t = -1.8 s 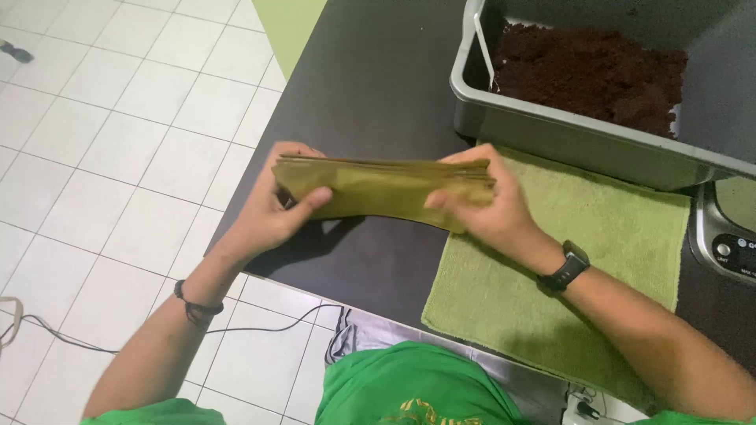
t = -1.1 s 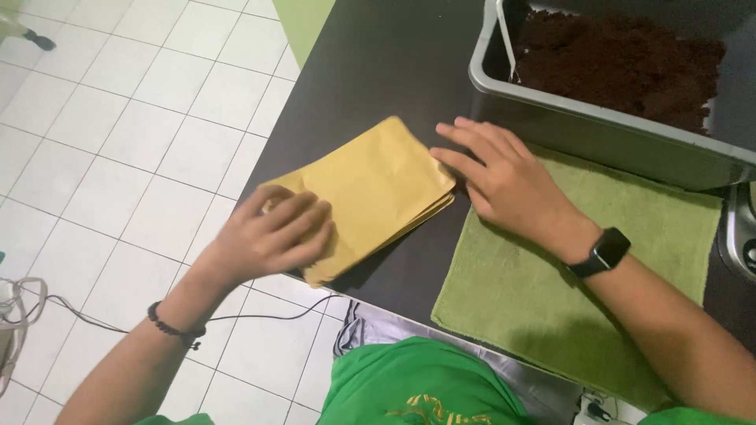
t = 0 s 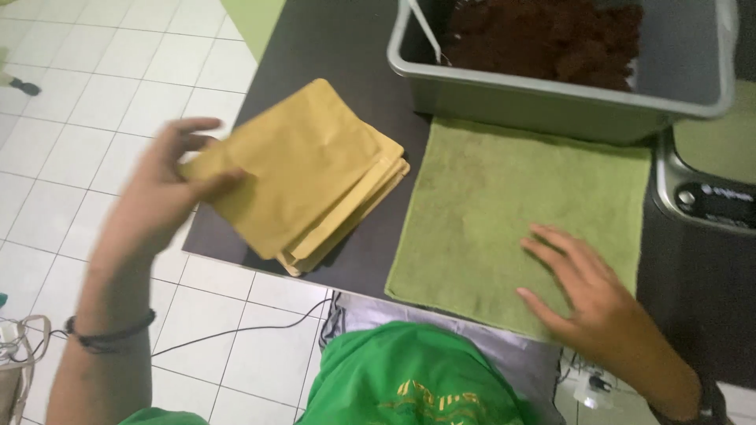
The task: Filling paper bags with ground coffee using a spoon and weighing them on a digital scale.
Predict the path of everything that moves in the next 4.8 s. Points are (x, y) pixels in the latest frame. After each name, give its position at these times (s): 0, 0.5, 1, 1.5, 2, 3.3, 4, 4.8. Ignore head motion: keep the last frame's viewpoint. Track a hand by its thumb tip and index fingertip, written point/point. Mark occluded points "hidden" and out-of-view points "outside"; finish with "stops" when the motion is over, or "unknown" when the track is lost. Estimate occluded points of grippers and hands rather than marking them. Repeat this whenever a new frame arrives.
yellow foil-lined paper pouch: (283, 165) (492, 230) (498, 220) (505, 216) (498, 214) (497, 178) (694, 259) (599, 256)
left hand: (241, 173)/(221, 127) (417, 234)/(416, 223) (454, 227)/(444, 209) (477, 257)/(452, 200) (459, 243)/(464, 209) (405, 250)/(424, 217) (513, 328)/(515, 237) (616, 243)/(622, 208)
right hand: (522, 301)/(524, 244) (690, 303)/(686, 281) (644, 313)/(660, 283) (656, 305)/(662, 291) (658, 307)/(668, 286) (598, 151)/(647, 105) (546, 283)/outside (516, 293)/(740, 194)

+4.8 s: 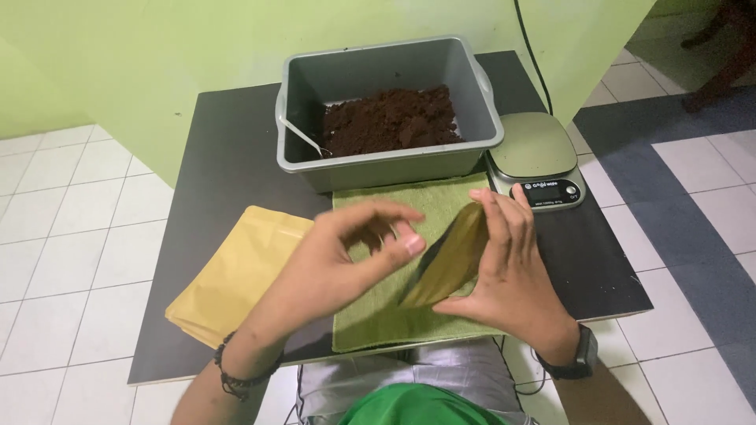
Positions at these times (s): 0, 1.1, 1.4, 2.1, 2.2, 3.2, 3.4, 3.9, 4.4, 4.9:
yellow foil-lined paper pouch: (449, 257) (435, 260) (424, 279) (420, 280) (420, 281) (422, 248) (423, 240) (493, 146) (518, 33) (496, 22)
small metal spoon: (306, 138) (306, 138) (306, 138) (306, 138) (306, 138) (306, 138) (306, 138) (306, 138) (311, 145) (327, 112)
left hand: (418, 245)/(424, 223) (124, 373)/(130, 354) (368, 305)/(370, 283) (399, 299)/(404, 288) (395, 293)/(393, 307) (379, 287)/(369, 288) (381, 278)/(376, 273) (376, 303)/(355, 273) (304, 124)/(305, 128) (292, 116)/(317, 83)
right hand: (421, 306)/(484, 195) (417, 308)/(468, 197) (409, 331)/(443, 215) (421, 335)/(430, 219) (418, 338)/(429, 220) (423, 287)/(443, 210) (420, 278)/(450, 201) (436, 170)/(530, 110) (463, 56)/(539, 27) (452, 47)/(527, 13)

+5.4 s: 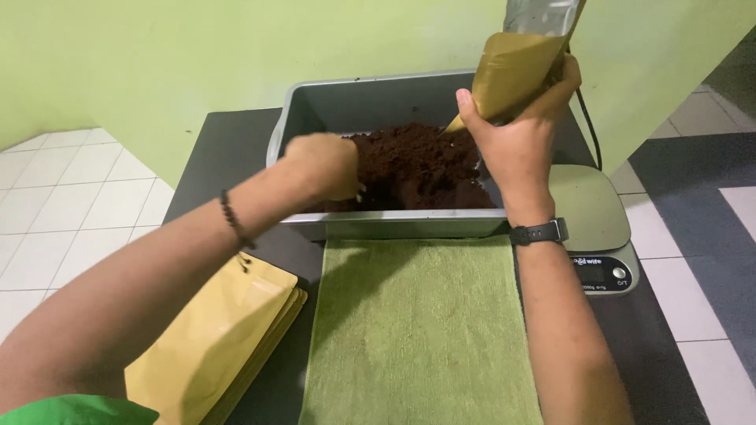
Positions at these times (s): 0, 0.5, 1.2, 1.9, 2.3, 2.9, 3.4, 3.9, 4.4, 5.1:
yellow foil-lined paper pouch: (520, 68) (517, 70) (512, 68) (505, 66) (506, 67) (502, 72) (501, 75) (498, 74) (502, 71) (506, 72)
small metal spoon: (358, 189) (367, 160) (379, 121) (347, 166) (347, 156) (326, 162) (353, 152) (384, 128) (413, 130) (351, 151)
left hand: (348, 179)/(333, 185) (329, 171)/(320, 167) (361, 116)/(355, 132) (357, 161)/(339, 152) (334, 147)/(330, 158) (328, 140)/(316, 151) (352, 148)/(341, 155) (370, 120)/(367, 132) (397, 125)/(390, 137) (357, 128)/(339, 143)
right hand: (462, 93)/(558, 54) (462, 95)/(554, 51) (454, 100)/(547, 46) (452, 105)/(529, 55) (452, 105)/(530, 53) (451, 106)/(527, 59) (450, 110)/(524, 61) (447, 110)/(524, 57) (451, 109)/(524, 59) (458, 105)/(533, 58)

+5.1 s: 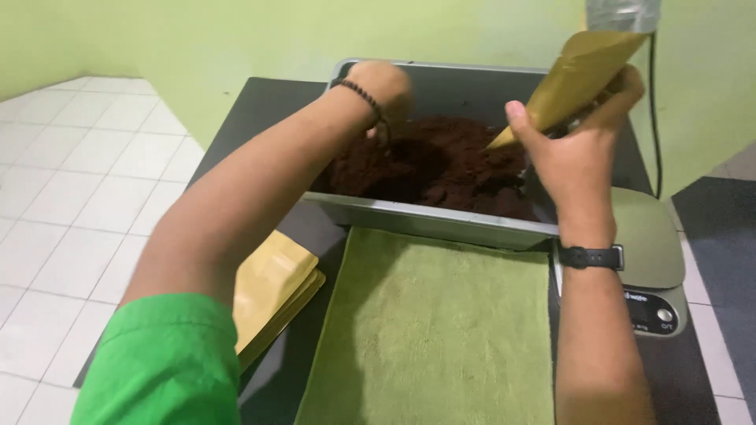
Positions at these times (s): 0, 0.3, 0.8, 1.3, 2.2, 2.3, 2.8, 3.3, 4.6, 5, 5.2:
yellow foil-lined paper pouch: (576, 76) (572, 78) (572, 78) (575, 73) (523, 91) (502, 101) (484, 118) (531, 91) (512, 97) (496, 111) (498, 113)
small metal spoon: (385, 139) (391, 143) (380, 137) (384, 129) (392, 112) (383, 87) (424, 53) (423, 6) hidden hidden hidden
left hand: (395, 115)/(374, 128) (408, 126)/(388, 128) (373, 123)/(366, 130) (381, 99)/(376, 102) (392, 100)/(387, 116) (369, 74)/(374, 88) (419, 27)/(401, 55) (391, 49)/(371, 37) unknown
right hand: (515, 105)/(612, 64) (509, 109)/(606, 65) (506, 108)/(607, 66) (506, 110)/(605, 67) (484, 132)/(569, 50) (473, 142)/(540, 58) (455, 169)/(511, 66) (474, 132)/(578, 55) (468, 143)/(553, 57) (460, 157)/(537, 61) (460, 153)/(541, 58)

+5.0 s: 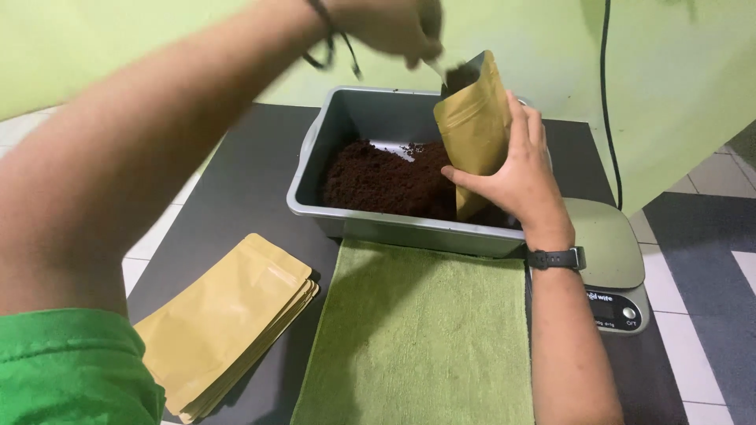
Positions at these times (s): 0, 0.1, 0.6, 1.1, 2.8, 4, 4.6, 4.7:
yellow foil-lined paper pouch: (475, 133) (477, 135) (508, 110) (512, 115) (487, 123) (510, 117) (476, 115) (466, 119)
small metal spoon: hidden hidden (376, 127) (410, 161) hidden (389, 112) (362, 102) (350, 95)
right hand: (444, 174)/(509, 91) (445, 170)/(513, 88) (462, 142)/(547, 80) (466, 142)/(550, 83) (446, 161)/(525, 88) (454, 148)/(548, 84) (422, 140)/(520, 88) (414, 142)/(511, 92)

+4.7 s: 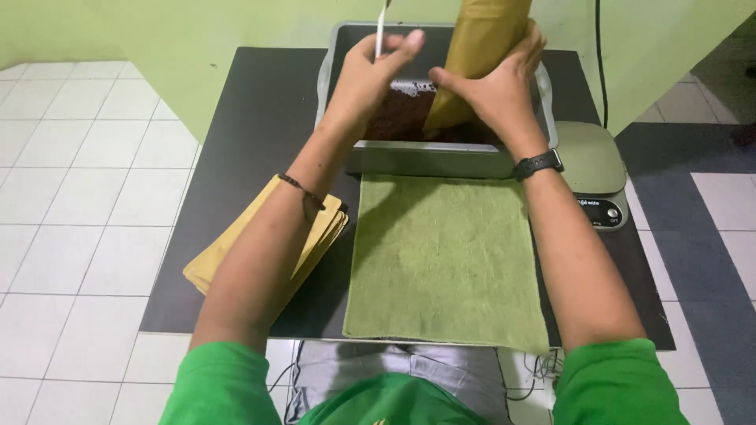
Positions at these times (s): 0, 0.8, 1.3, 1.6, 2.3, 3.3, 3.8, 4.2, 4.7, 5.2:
yellow foil-lined paper pouch: (482, 47) (473, 25) (456, 24) (476, 20) (515, 24) (563, 19) (567, 15) (567, 13) (560, 21) (565, 23)
small metal spoon: (382, 26) (420, 16) (396, 23) (414, 15) (450, 28) (436, 114) (402, 109) (401, 103) (407, 94) (393, 81)
left hand: (419, 39)/(408, 49) (420, 41)/(414, 54) (422, 41)/(417, 59) (428, 47)/(430, 53) (456, 60)/(452, 61) (412, 95)/(417, 102) (399, 92)/(393, 92) (388, 93)/(385, 93) (395, 83)/(393, 82) (388, 82)/(384, 77)
right hand: (433, 73)/(524, 18) (520, 20)/(522, 26) (490, 54)/(487, 52) (505, 45)/(502, 42) (489, 38)/(527, 16) (514, 44)/(576, 21) (514, 45)/(580, 21) (511, 41)/(579, 24) (508, 42)/(577, 23) (513, 45)/(585, 22)

